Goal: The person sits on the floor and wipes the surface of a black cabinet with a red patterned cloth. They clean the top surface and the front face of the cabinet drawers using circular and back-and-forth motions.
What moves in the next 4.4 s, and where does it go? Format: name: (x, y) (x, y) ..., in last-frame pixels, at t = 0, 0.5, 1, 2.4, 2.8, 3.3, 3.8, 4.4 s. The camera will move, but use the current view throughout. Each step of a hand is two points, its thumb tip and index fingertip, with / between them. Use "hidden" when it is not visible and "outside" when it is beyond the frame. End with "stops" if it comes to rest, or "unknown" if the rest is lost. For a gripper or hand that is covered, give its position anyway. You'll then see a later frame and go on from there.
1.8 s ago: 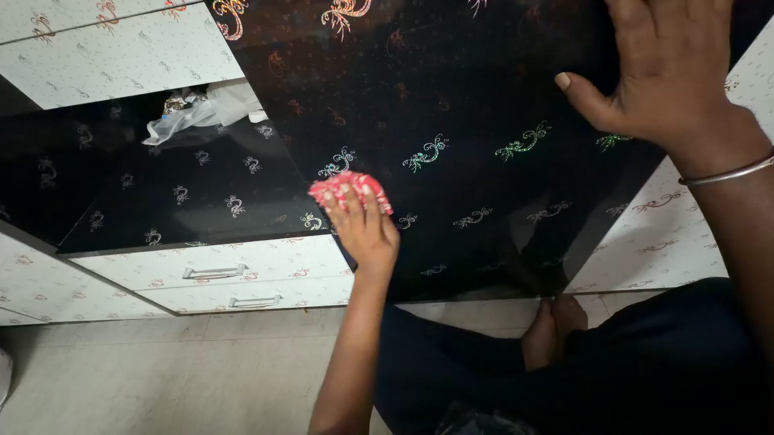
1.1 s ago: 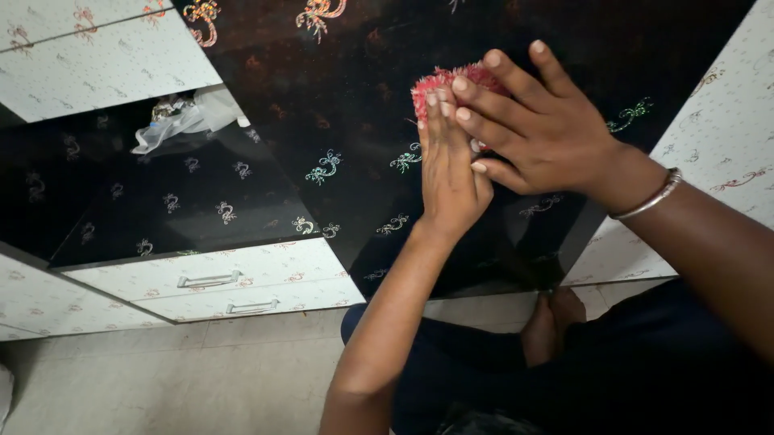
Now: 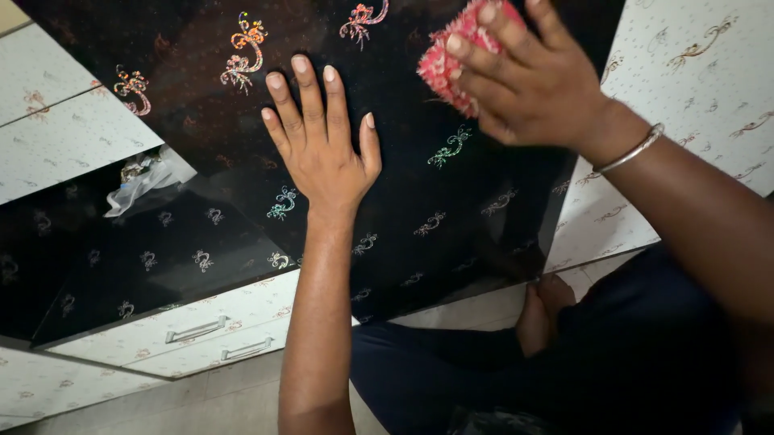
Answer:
red patterned cloth: (469, 56) (502, 33) (519, 32) (581, 17) (596, 17) (615, 17) (547, 18) (459, 120)
right hand: (474, 97)/(462, 67) (512, 93)/(515, 43) (540, 64)/(540, 42) (582, 31)/(582, 11) (704, 0)/(699, 0) (624, 9)/(620, 7) (563, 51)/(553, 13) (461, 161)/(430, 145)

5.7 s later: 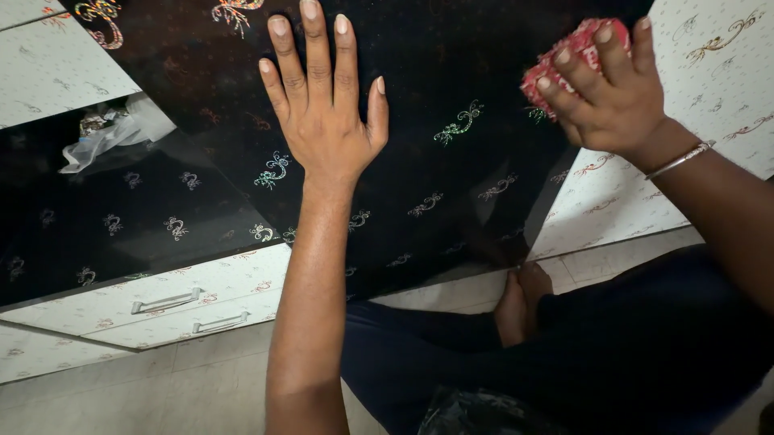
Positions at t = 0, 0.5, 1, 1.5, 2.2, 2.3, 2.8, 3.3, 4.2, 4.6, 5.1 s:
red patterned cloth: (573, 66) (528, 92) (542, 89) (551, 173) (518, 123) (517, 135) (482, 95) (443, 163) (418, 145) (486, 149) (455, 183)
left hand: (370, 77)/(339, 19) (423, 106)/(396, 52) (526, 135)/(548, 93) (531, 199)/(536, 178) (499, 152)/(503, 135) (498, 160)/(501, 144) (474, 118)/(475, 100) (436, 183)/(440, 167) (442, 171)/(421, 155) (485, 176)/(487, 164) (453, 200)/(452, 196)
right hand: (557, 106)/(541, 83) (523, 126)/(488, 120) (571, 108)/(604, 1) (590, 58)/(618, 4) (585, 65)/(615, 0) (582, 67)/(612, 2) (581, 67)/(610, 3) (583, 67)/(613, 4) (583, 62)/(609, 4) (584, 66)/(611, 2) (586, 70)/(617, 6)

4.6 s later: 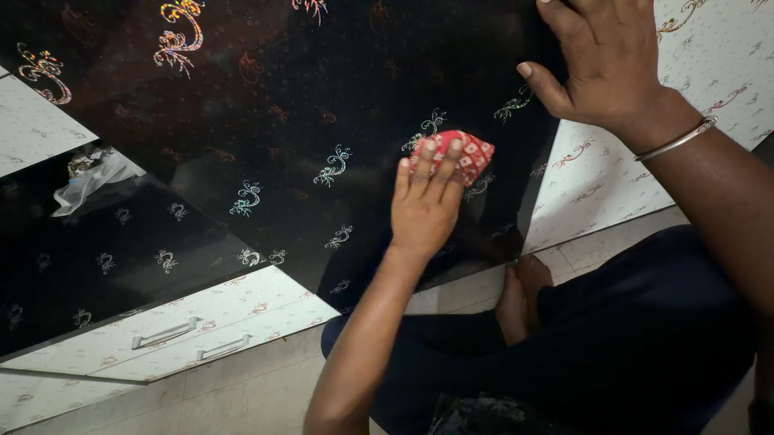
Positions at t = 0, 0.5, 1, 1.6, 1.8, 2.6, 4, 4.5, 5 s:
red patterned cloth: (455, 157) (430, 193) (331, 237) (383, 219) (427, 201) (533, 163) (371, 206) (394, 154) (465, 45)
left hand: (457, 183)/(458, 172) (430, 209)/(428, 205) (342, 250)/(334, 248) (395, 234)/(389, 231) (433, 220)/(431, 212) (524, 204)/(543, 171) (407, 233)/(375, 202) (414, 204)/(396, 163) (294, 167)/(259, 138)
right hand: (534, 70)/(547, 8) (535, 74)/(554, 12) (534, 76)/(552, 9) (539, 70)/(553, 8) (539, 70)/(552, 6) (540, 68)/(558, 8) (484, 128)/(471, 88) (437, 181)/(408, 173) (514, 72)/(510, 41)

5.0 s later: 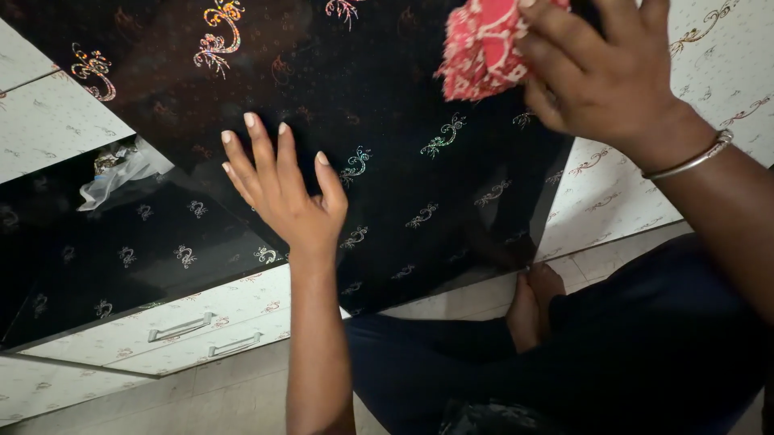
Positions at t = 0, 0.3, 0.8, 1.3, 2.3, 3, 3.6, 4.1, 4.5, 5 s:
red patterned cloth: (490, 46) (491, 71) (501, 66) (482, 67) (500, 50) (490, 68) (494, 51) (475, 90) (447, 135) (421, 147)
right hand: (536, 73)/(533, 43) (499, 100)/(514, 71) (510, 86)/(491, 73) (501, 92)/(482, 75) (541, 84)/(528, 54) (512, 92)/(489, 79) (532, 75)/(519, 54) (484, 103)/(474, 89) (456, 153)/(443, 138) (461, 173)/(433, 158)

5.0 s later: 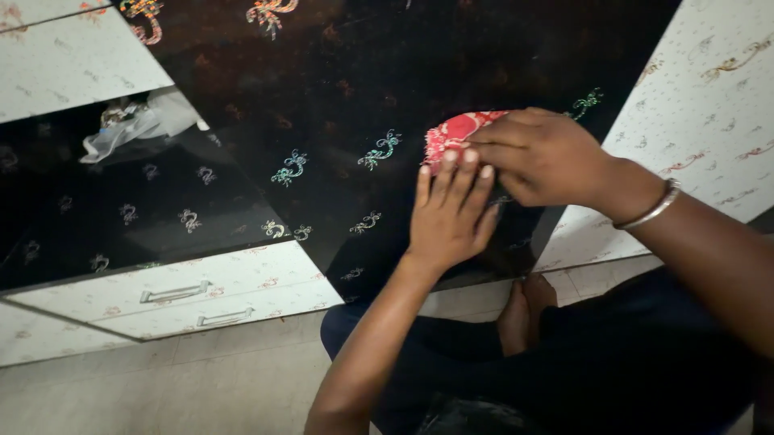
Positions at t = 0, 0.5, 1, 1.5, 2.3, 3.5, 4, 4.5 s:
red patterned cloth: (460, 137) (475, 155) (456, 164) (449, 164) (330, 222) (451, 199) (458, 196) (458, 194)
left hand: (493, 207)/(486, 166) (468, 205)/(467, 163) (462, 209)/(448, 173) (501, 210)/(500, 166) (377, 235)/(332, 213) (492, 240)/(489, 206) (491, 241)/(488, 220) (473, 226)/(473, 206)
right hand: (498, 167)/(473, 148) (518, 136)/(506, 123) (493, 170)/(477, 141) (496, 160)/(472, 135) (533, 110)/(527, 80) (489, 199)/(486, 183) (493, 225)/(469, 196) (497, 227)/(466, 201)

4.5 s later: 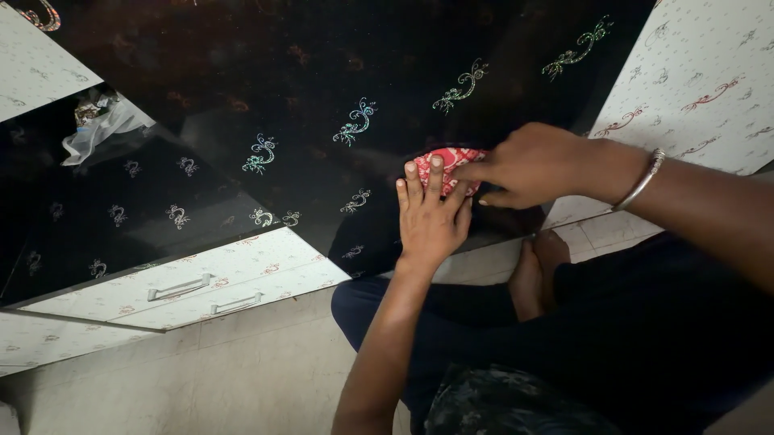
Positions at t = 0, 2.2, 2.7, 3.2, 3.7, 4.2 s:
red patterned cloth: (447, 169) (202, 242) (209, 237) (214, 226) (211, 224) (253, 222)
right hand: (491, 202)/(456, 176) (202, 249)/(204, 230) (208, 248)/(212, 235) (217, 232)/(217, 214) (219, 231)/(220, 215) (269, 229)/(246, 191)

